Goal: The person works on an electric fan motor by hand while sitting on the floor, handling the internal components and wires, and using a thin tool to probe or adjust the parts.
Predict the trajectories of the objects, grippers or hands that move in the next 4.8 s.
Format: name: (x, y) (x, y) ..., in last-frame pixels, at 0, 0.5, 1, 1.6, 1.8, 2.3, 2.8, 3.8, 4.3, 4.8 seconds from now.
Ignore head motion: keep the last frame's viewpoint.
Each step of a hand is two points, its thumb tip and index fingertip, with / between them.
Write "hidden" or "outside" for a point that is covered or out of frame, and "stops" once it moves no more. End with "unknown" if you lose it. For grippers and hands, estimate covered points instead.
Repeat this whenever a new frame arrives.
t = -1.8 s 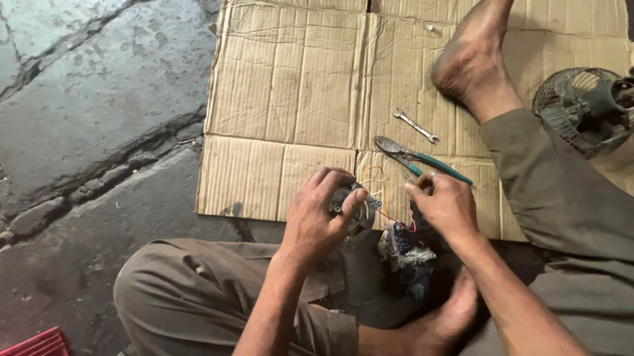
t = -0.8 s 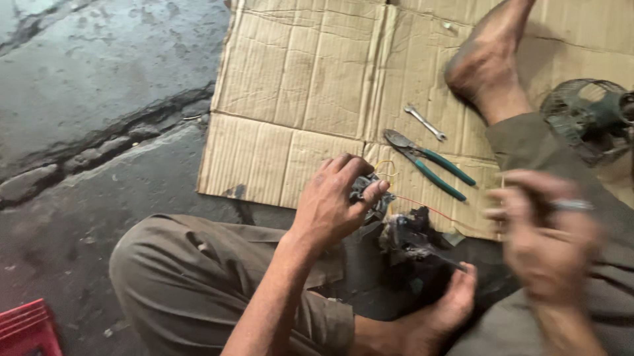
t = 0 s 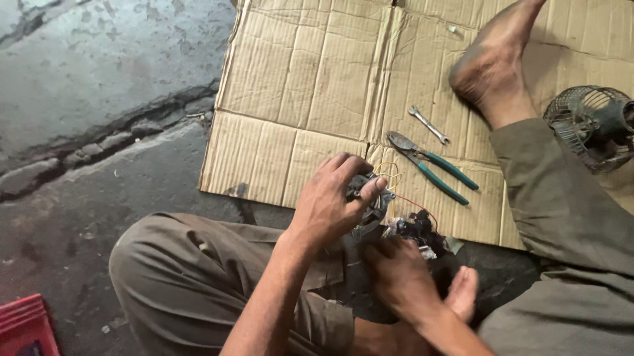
thin metal probing tool: hidden (397, 220) (389, 223) (387, 232) (390, 226) (389, 225) (387, 227) (385, 226) (384, 229) (382, 230)
left hand: (384, 181)/(368, 169) (386, 188)/(369, 174) (388, 188)/(369, 175) stops
right hand: (380, 266)/(369, 248) (405, 228)/(399, 205) (405, 229)/(397, 207) (402, 238)/(396, 217) (404, 233)/(396, 214) (399, 237)/(393, 217) (399, 241)/(399, 223) (399, 242)/(404, 229) (397, 247)/(400, 233) (391, 251)/(393, 235)

